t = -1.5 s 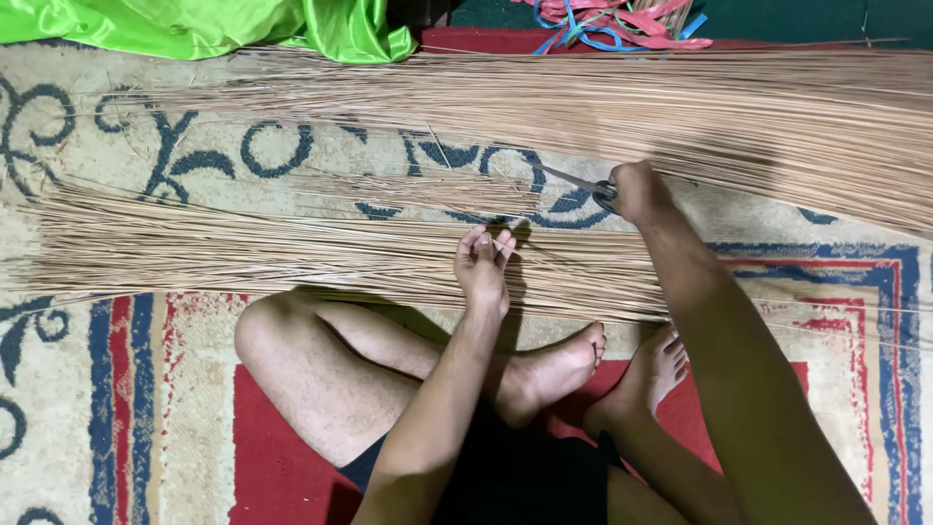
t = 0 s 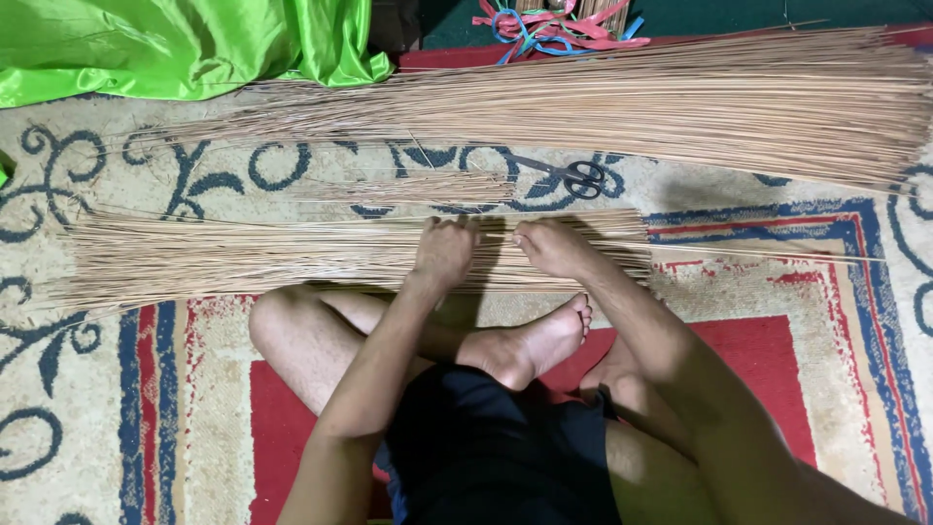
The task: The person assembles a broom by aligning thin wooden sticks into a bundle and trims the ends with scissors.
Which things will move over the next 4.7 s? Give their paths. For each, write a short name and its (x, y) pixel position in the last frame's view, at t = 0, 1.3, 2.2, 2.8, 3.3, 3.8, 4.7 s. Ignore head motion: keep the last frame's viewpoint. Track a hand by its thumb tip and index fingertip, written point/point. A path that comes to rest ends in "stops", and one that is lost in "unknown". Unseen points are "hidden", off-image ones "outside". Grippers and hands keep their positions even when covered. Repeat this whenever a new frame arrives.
few long thin sticks: (656, 246) (495, 223) hidden hidden hidden hidden hidden
left hand: (460, 254)/(471, 236) (431, 244)/(443, 233) (418, 253)/(410, 247) (365, 227)/(360, 219) (361, 238)/(346, 217) (363, 237)/(356, 218) (374, 224)/(371, 215)
right hand: (522, 244)/(517, 247) (534, 238)/(533, 240) (560, 247)/(558, 244) (436, 185)/(437, 170) (421, 175)/(420, 160) (452, 184)/(438, 177) (472, 220)/(466, 215)

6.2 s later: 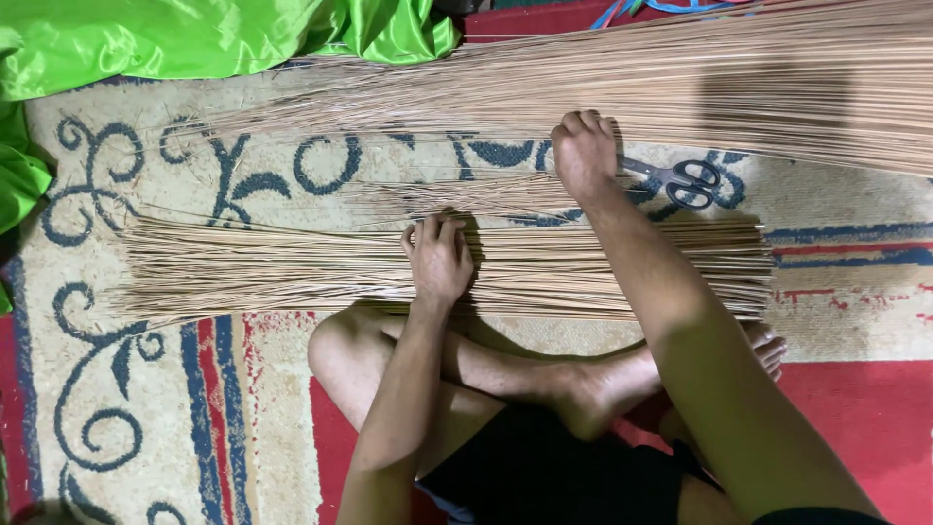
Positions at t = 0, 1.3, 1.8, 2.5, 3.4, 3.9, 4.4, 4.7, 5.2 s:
bundle of trimmed sticks: (445, 268) (423, 259) stops
few long thin sticks: hidden (657, 265) (614, 270) (592, 274) (641, 269) (660, 249) (659, 237) (650, 237) (669, 239)
left hand: (460, 240)/(463, 230) (483, 263)/(485, 254) (532, 272)/(530, 273) (552, 282)/(550, 280) (602, 275)/(606, 276) (647, 261)/(649, 261) (625, 249)/(626, 249) (619, 253)/(621, 252) (634, 240)/(631, 237)
right hand: (555, 142)/(558, 139) (654, 267)/(650, 260) (624, 280)/(621, 273) (620, 288)/(615, 279) (706, 291)/(699, 278) (767, 264)/(750, 251) (757, 256)/(748, 253) (751, 258)/(746, 252) (835, 244)/(843, 229)

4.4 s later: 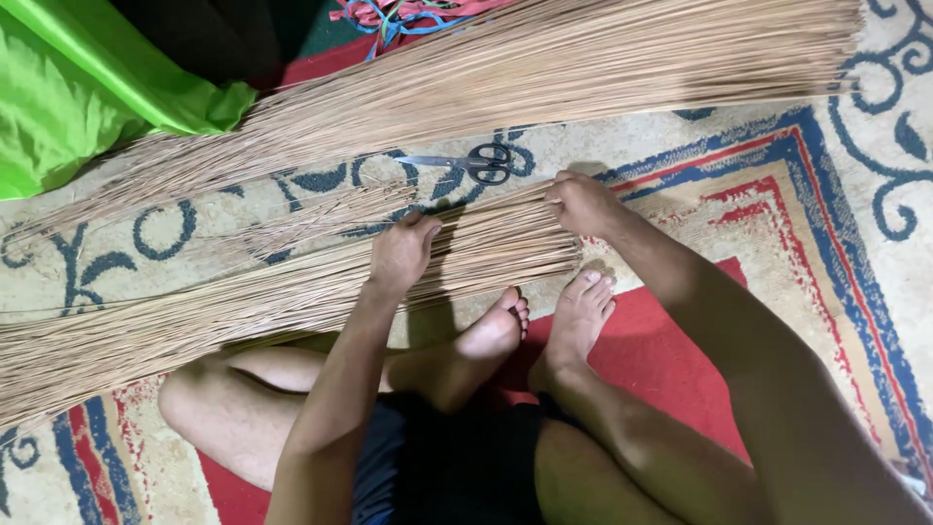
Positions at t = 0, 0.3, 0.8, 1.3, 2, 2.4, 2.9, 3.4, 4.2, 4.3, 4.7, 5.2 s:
few long thin sticks: (466, 213) (460, 215) (449, 209) (447, 200) (448, 203) (473, 223) (463, 231) (463, 225) (487, 216) (501, 214) (537, 209) (581, 213)
left hand: (436, 230)/(440, 230) (435, 235)/(438, 234) (429, 219)/(428, 217) (422, 213)/(425, 211) (420, 216)/(421, 226) (461, 235)/(468, 239) (415, 252)/(421, 253) (414, 252)/(427, 250) (392, 256)/(406, 242) (400, 251)/(416, 241) (407, 256)/(417, 250) (423, 252)/(432, 244)
right hand: (554, 208)/(549, 207) (553, 211)/(548, 208) (563, 176)/(569, 164) (561, 158)/(577, 139) (580, 159)/(586, 140) (485, 224)/(479, 207) (524, 225)/(519, 222) (491, 232)/(487, 231) (510, 225)/(503, 222) (498, 229)/(490, 226) (496, 230)/(488, 228) (470, 241)/(463, 240)

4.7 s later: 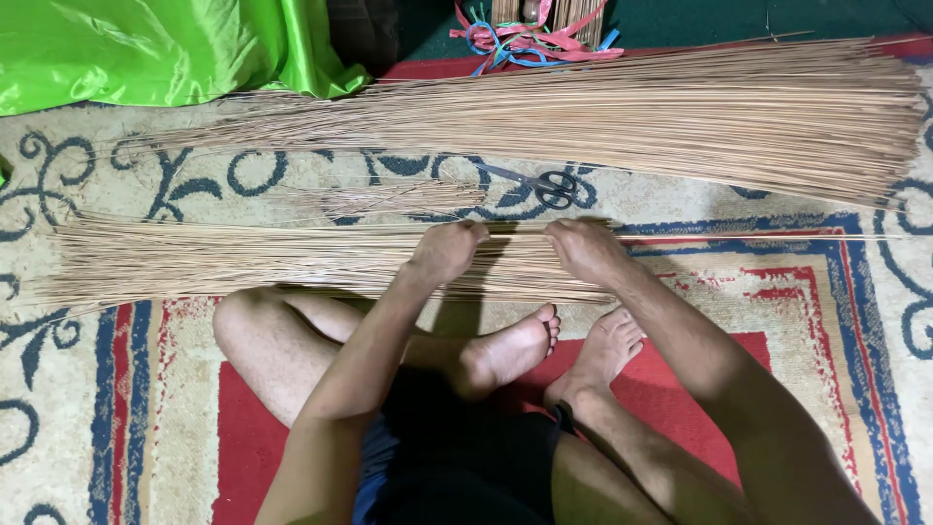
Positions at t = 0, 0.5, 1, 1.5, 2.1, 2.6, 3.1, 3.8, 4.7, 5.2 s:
black-handled scissors: (536, 182) (536, 182) (536, 182) (536, 182) (536, 182) (534, 183) (505, 166) (462, 164) (463, 176) (516, 170)
few long thin sticks: (598, 236) (638, 248) (679, 247) (663, 267) (654, 256) (653, 252) (626, 260) (595, 252) (595, 256) (608, 247)
left hand: (469, 249)/(477, 247) (483, 250)/(492, 245) (435, 248)/(444, 242) (462, 244)/(465, 227) (465, 205)/(465, 189) (453, 219)/(453, 205) (459, 215)/(454, 211) (457, 209)/(451, 206) (454, 215)/(449, 212) (443, 220)/(440, 211)
right hand: (555, 246)/(547, 243) (530, 249)/(523, 247) (589, 242)/(591, 245) (479, 236)/(477, 240) (488, 211)/(485, 222) (553, 201)/(557, 187) (524, 185)/(528, 167) (465, 177)/(485, 162) (476, 189)/(491, 169) (538, 185)/(539, 170)

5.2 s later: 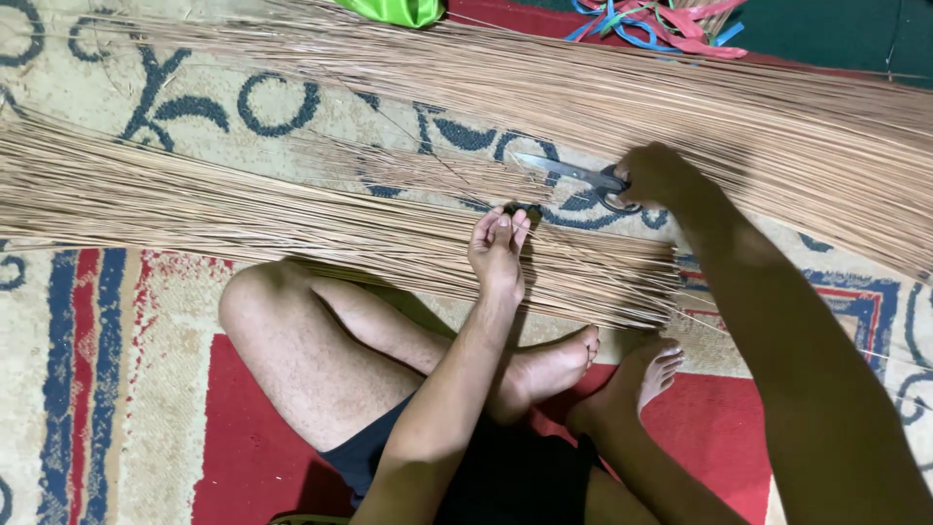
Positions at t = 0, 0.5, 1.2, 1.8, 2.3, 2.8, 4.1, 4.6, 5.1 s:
black-handled scissors: (595, 178) (611, 190) stops
bundle of trimmed sticks: (335, 229) (335, 229) (335, 229) (335, 229) (335, 229) (335, 229) (362, 228) (374, 237) (372, 242)
few long thin sticks: (692, 302) (733, 305) (727, 314) (701, 293) (637, 277) (566, 251) hidden hidden hidden
left hand: (502, 222)/(500, 210) (493, 207)/(491, 199) (507, 226)/(523, 206) (440, 249)/(447, 235) (508, 283)/(519, 258) (486, 261)/(489, 248) (493, 258)/(491, 246) (513, 257)/(505, 221) (515, 258)/(507, 223)
right hand: (620, 206)/(622, 185) (599, 235)/(595, 245) (570, 261)/(562, 262) (617, 277)/(610, 275) (579, 279)/(569, 269) (590, 270)/(582, 264) (586, 284)/(588, 274) (712, 275)/(710, 256) (707, 267)/(705, 249)

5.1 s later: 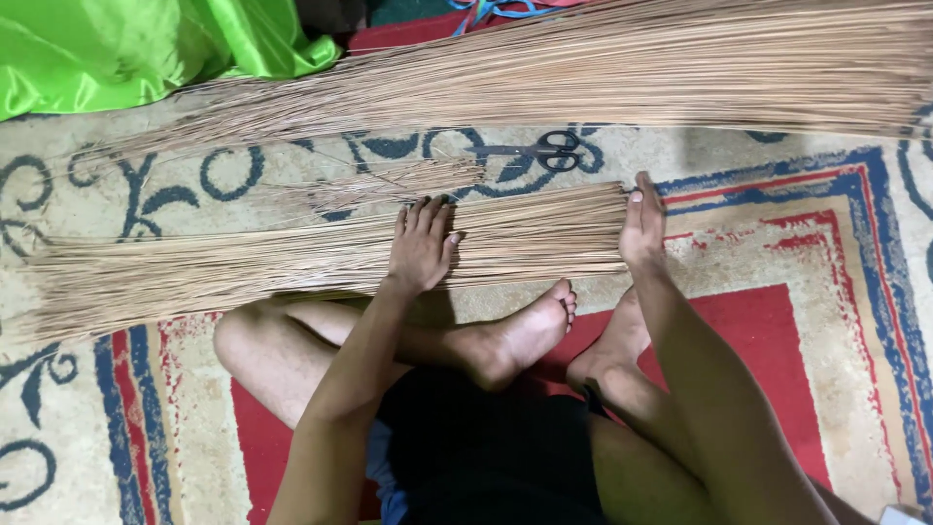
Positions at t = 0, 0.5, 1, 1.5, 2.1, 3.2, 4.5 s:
left hand: (460, 237)/(447, 209) (358, 215)/(351, 201) (386, 208)/(377, 161) (385, 205)/(386, 178) (339, 197)/(339, 174) (382, 207)/(375, 198) (414, 207)/(405, 166)
right hand: (639, 189)/(638, 174) (493, 194)/(493, 183) (453, 190)/(452, 171) (439, 177)/(438, 153) (427, 177)/(425, 150) (499, 176)/(499, 168) (443, 200)/(434, 163)

